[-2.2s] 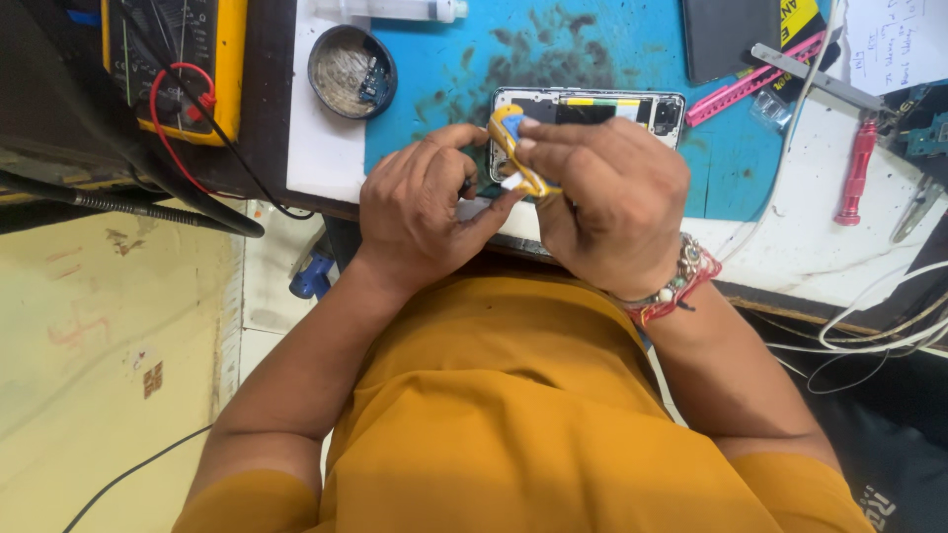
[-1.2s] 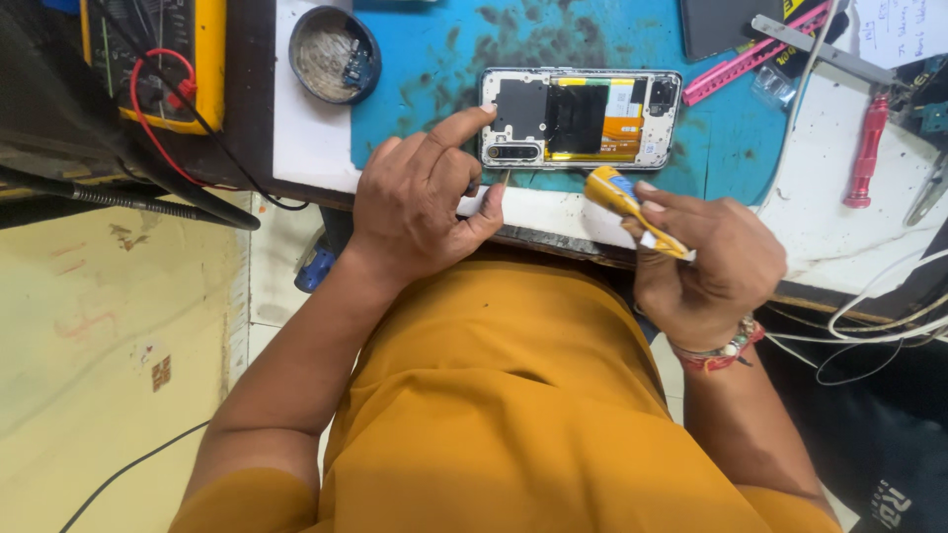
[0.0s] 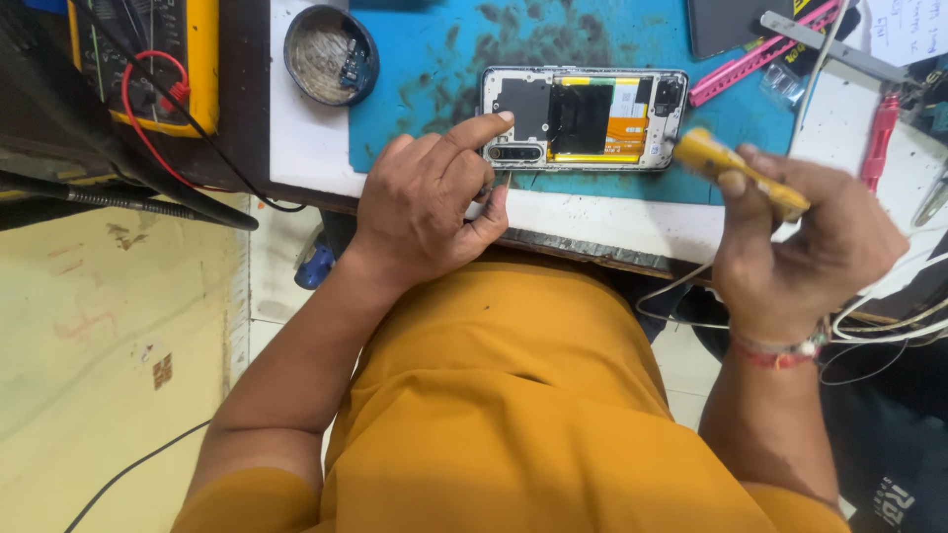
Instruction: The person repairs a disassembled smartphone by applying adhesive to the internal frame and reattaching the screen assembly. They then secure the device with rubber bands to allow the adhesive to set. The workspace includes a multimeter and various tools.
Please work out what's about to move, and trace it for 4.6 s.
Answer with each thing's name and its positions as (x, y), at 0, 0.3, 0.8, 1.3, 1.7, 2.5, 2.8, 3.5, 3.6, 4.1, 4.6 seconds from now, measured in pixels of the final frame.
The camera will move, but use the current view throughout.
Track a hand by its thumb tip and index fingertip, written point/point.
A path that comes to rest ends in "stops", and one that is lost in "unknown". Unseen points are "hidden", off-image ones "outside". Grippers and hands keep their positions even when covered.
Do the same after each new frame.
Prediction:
yellow adhesive tube: (736, 170) (722, 183) (568, 140) (583, 141) (598, 181) (547, 172) (558, 164) (621, 173) (668, 179) (602, 203) (607, 204)
left hand: (496, 189)/(468, 192) (498, 188)/(470, 190) (504, 187)/(470, 182) (503, 187)/(470, 183) (502, 186)/(471, 184) (502, 187)/(470, 186) (503, 188)/(471, 186) (508, 193)/(472, 187) (490, 195)/(457, 190) (455, 100)/(516, 130) (461, 105)/(519, 143)
right hand: (735, 160)/(756, 161) (713, 176)/(734, 178) (558, 130)/(583, 119) (576, 131)/(601, 127) (590, 171)/(620, 172) (535, 167)/(562, 158) (550, 158)/(576, 153) (624, 161)/(651, 161) (679, 167)/(699, 156) (613, 220)/(626, 196) (615, 221)/(630, 198)

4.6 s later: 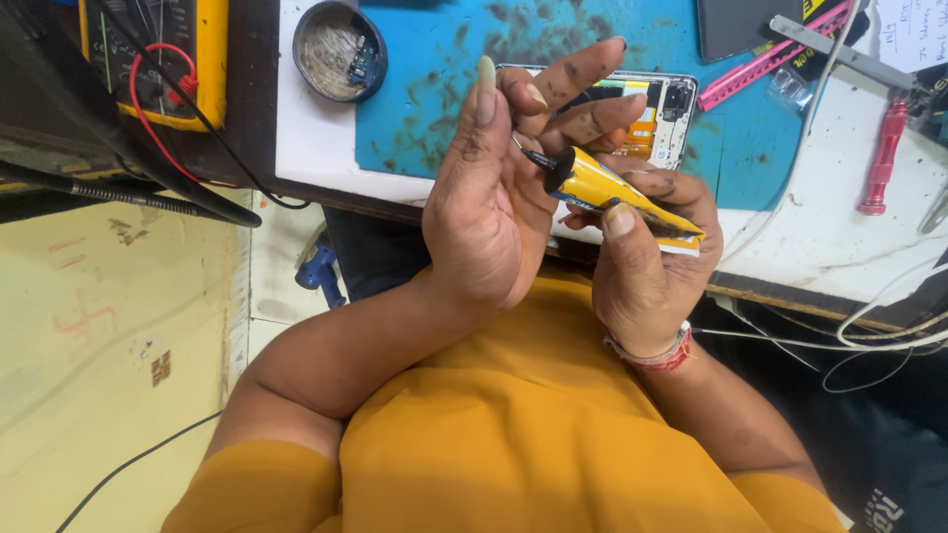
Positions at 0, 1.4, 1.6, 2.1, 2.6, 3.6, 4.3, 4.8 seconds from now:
iridescent blue phone back cover: hidden (775, 2) (571, 124) (586, 120) (588, 115) (602, 118) stops
right hand: (623, 214)/(637, 191) outside (650, 97)/(633, 68) (588, 183)/(618, 93) (602, 165)/(624, 98) (654, 178)/(677, 119) (661, 172)/(679, 128) (751, 128)/(732, 94)

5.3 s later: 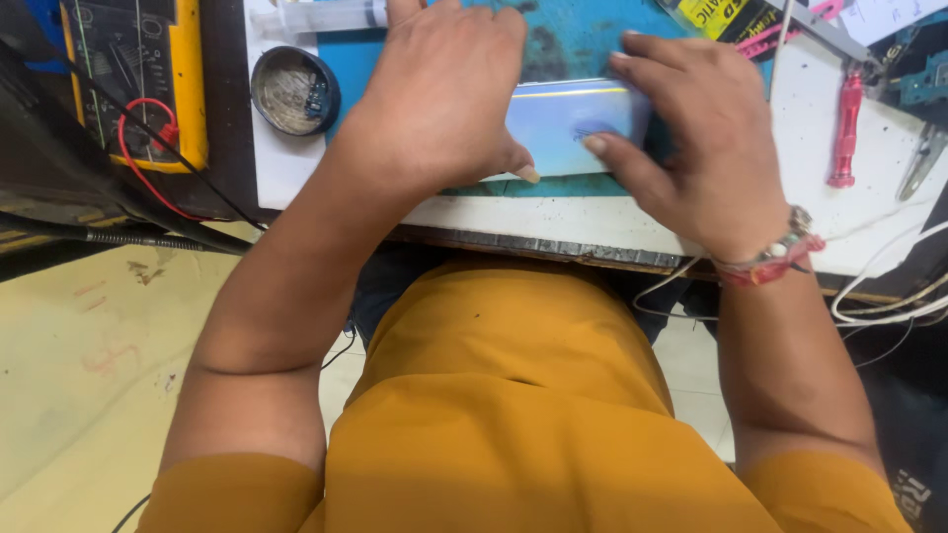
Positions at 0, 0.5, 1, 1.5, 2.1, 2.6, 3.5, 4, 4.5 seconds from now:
smartphone body frame: (551, 130) (600, 101) (580, 135) (561, 130) (566, 131) (569, 133) (533, 113) (553, 136) (570, 139)
phone screen assembly with yellow backing: hidden (603, 89) (578, 131) (557, 130) (564, 133) (565, 135) (537, 112) (561, 136) (572, 143)
left hand: (531, 169)/(503, 58) (513, 222)/(540, 143) (629, 129)/(596, 87) (542, 199)/(521, 67) (539, 202)/(518, 78) (541, 204)/(520, 81) (501, 257)/(501, 221) (521, 194)/(515, 67) (538, 220)/(522, 98)
right hand: (611, 140)/(632, 75) (602, 172)/(634, 159) (672, 184)/(697, 155) (652, 117)/(684, 85) (670, 128)/(694, 103) (675, 143)/(701, 127) (519, 186)/(563, 76) (651, 129)/(681, 58) (658, 173)/(693, 139)

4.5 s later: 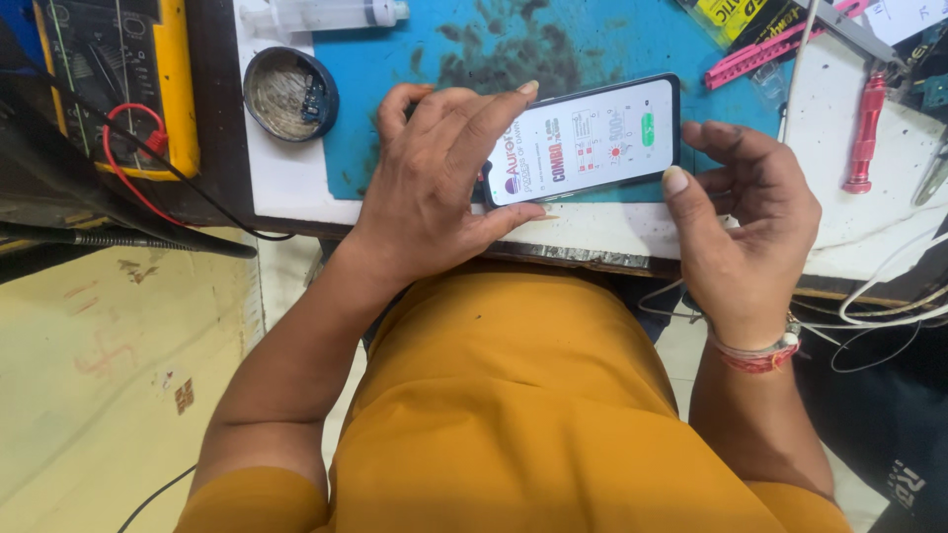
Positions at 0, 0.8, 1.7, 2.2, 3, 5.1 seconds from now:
phone screen assembly with yellow backing: (581, 141) (601, 120) (583, 58) (583, 59) (582, 61) (569, 80)
left hand: (544, 220)/(528, 95) (556, 171)/(532, 86) (520, 89)/(527, 47) (518, 86)/(523, 56) (451, 96)/(527, 50) (521, 143)/(489, 56)
right hand: (671, 172)/(708, 135) (781, 156)/(768, 121) (609, 117)/(658, 58) (623, 105)/(652, 52) (557, 97)/(582, 109) unknown

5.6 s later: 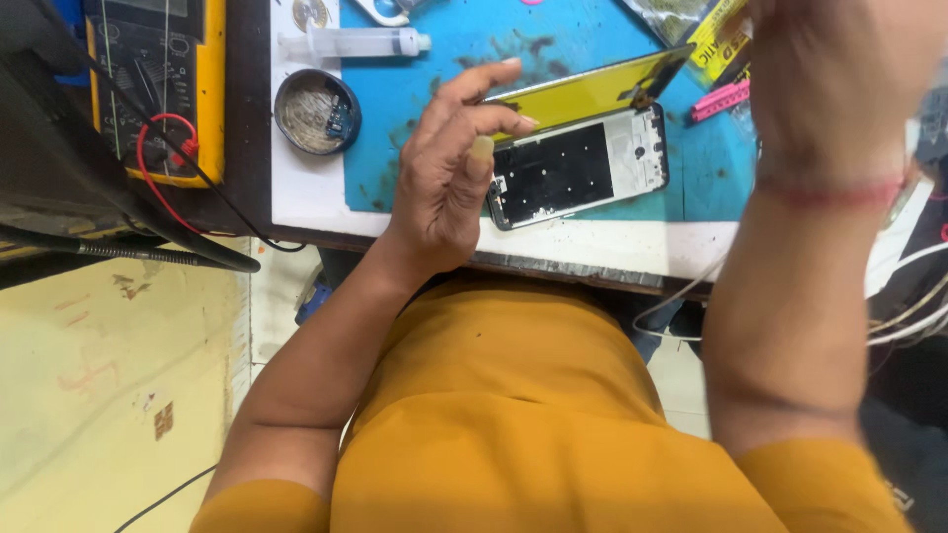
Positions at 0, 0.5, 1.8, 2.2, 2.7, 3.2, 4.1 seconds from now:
yellow adhesive tube: hidden (565, 203) (555, 183) (560, 182) (583, 179) (617, 169) (678, 157)
phone screen assembly with yellow backing: (588, 95) (599, 86) (587, 84) (587, 82) (585, 85) (590, 82) (603, 82)
left hand: (478, 155)/(520, 130) (523, 147)/(545, 139) (461, 107)/(492, 131) (462, 109)/(494, 136) (463, 110)/(495, 137) (466, 108)/(495, 135) (507, 123)/(527, 124)

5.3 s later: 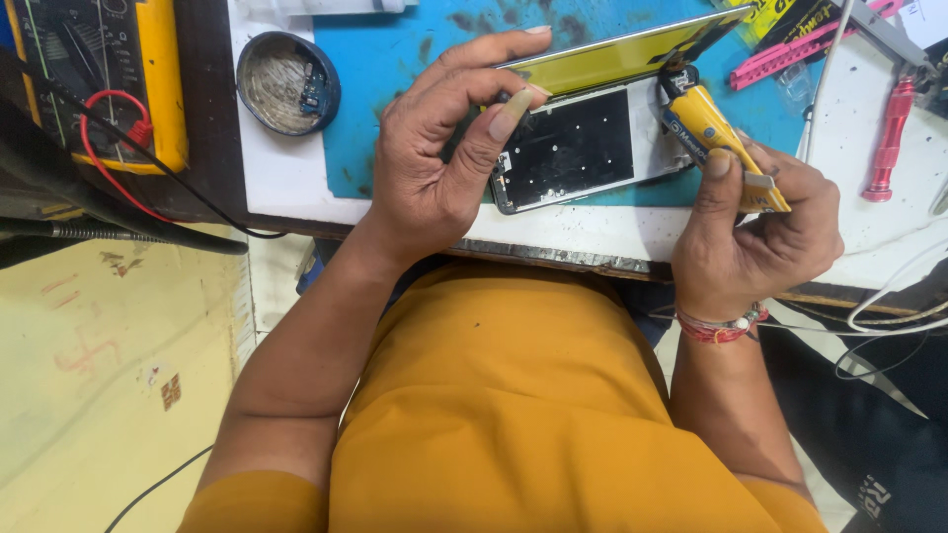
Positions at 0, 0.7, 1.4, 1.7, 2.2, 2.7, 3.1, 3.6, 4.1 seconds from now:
yellow adhesive tube: (721, 142) (749, 140) (754, 152) (751, 176) (756, 223) (604, 186) (564, 165) stops
phone screen assembly with yellow backing: (619, 58) (620, 58) (620, 56) (618, 57) (616, 61) (604, 61) (598, 58) stops
left hand: (513, 112)/(528, 109) (513, 112)/(530, 106) (515, 110)/(530, 105) (515, 110)/(533, 102) (514, 110)/(533, 110) (480, 103)/(513, 112) (464, 99)/(502, 112) stops
right hand: (727, 152)/(753, 162) (756, 148)/(780, 153) (761, 155)/(782, 167) (757, 175)/(777, 186) (758, 224)/(774, 234) (612, 194)/(634, 190) (569, 172)/(596, 164) (569, 175)/(595, 167) (568, 179)/(593, 172)

